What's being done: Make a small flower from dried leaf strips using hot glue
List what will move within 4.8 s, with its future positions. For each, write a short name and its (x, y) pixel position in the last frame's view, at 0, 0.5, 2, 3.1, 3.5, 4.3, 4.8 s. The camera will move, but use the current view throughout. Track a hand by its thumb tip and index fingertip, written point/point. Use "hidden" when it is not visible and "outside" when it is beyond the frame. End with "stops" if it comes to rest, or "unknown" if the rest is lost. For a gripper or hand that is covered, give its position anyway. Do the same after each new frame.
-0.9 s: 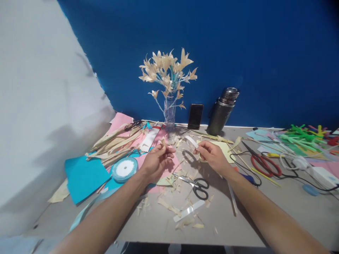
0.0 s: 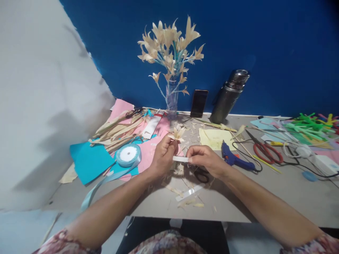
white tape roll: (181, 159) (180, 155) (171, 144) (180, 152) (177, 148) (172, 149) (172, 149)
small dried leaf flower: (177, 133) (175, 133) (162, 127) (175, 130) (171, 128) (167, 128) (166, 127)
black-handled scissors: (195, 171) (195, 171) (195, 171) (195, 171) (197, 169) (192, 159) (190, 159)
left hand: (178, 141)/(175, 147) (173, 140)/(173, 145) (166, 131)/(165, 135) (178, 136)/(175, 140) (174, 133)/(173, 137) (165, 133)/(168, 138) unknown
right hand: (188, 161)/(189, 162) (190, 147)/(191, 154) (203, 142)/(206, 147) (199, 149)/(198, 150) (207, 173)/(208, 173) (195, 172)/(201, 169) (189, 167)/(199, 169)

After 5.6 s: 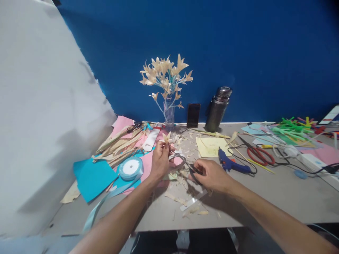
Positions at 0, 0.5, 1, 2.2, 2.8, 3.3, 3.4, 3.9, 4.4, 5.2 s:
white tape roll: (176, 160) (177, 162) (178, 162) (180, 170) (187, 165) (188, 169) stops
small dried leaf flower: (167, 138) (167, 138) (168, 139) (177, 146) (184, 153) (180, 146) (181, 149) stops
black-handled scissors: (190, 167) (192, 167) (196, 166) (198, 173) stops
small piece of white tape: hidden (181, 149) (178, 146) (187, 152) (195, 148) (193, 150) (193, 149) (194, 150) (192, 150) (189, 161)
left hand: (170, 142)/(169, 147) (171, 142)/(170, 147) (173, 143)/(171, 147) (180, 148)/(178, 152) (184, 156)/(183, 157) (180, 152)/(179, 156) (179, 154)/(180, 156) (169, 150)/(171, 144) (186, 155)/(187, 152) (188, 159)/(185, 162)
right hand: (191, 175)/(200, 175) (189, 175)/(202, 176) (194, 175)/(203, 175) (196, 159)/(192, 145) (198, 148)/(199, 151) (196, 151)/(196, 154) (196, 150)/(197, 153) (196, 151)/(198, 153) (196, 152)/(196, 154) (193, 163)/(192, 165)

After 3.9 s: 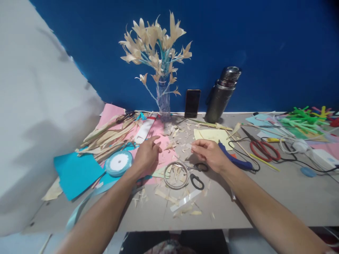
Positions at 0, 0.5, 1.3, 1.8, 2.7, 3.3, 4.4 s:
small piece of white tape: (189, 146) (186, 146) (181, 159) (182, 161) (184, 160) (183, 158) (183, 161)
left hand: (161, 145)/(163, 138) (178, 152)/(180, 148) (181, 157)/(177, 161) (181, 159)/(179, 163) (182, 159)/(179, 156) (178, 159)/(181, 161) (181, 163)/(183, 167)
right hand: (191, 147)/(193, 149) (190, 149)/(190, 150) (186, 162)/(185, 163) (184, 165)/(185, 166) (187, 163)/(188, 165) (185, 162)/(188, 164) (185, 164)/(185, 167)

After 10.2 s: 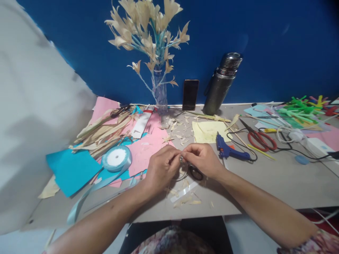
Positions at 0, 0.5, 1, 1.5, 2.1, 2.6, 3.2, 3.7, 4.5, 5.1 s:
right hand: (183, 156)/(184, 160) (186, 156)/(186, 160) (186, 156)/(186, 159) (188, 156)/(189, 160) (186, 158)/(186, 163) (187, 158)/(186, 162) (186, 157)/(184, 161) (185, 155)/(184, 158) (190, 153)/(189, 157) (187, 158)/(185, 163)

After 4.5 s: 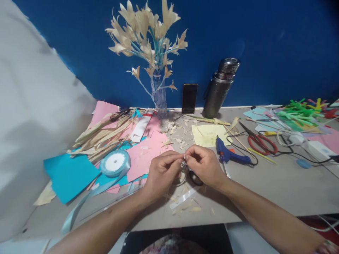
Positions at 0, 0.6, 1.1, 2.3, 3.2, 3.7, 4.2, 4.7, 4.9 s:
left hand: (182, 160)/(188, 160) (178, 163)/(181, 168) (179, 155)/(181, 161) (182, 163)/(191, 159) (179, 165)/(194, 159) (177, 163)/(192, 158) stops
right hand: (189, 158)/(188, 162) (186, 163)/(184, 168) (184, 158)/(184, 160) (189, 156)/(191, 163) (190, 159)/(189, 164) stops

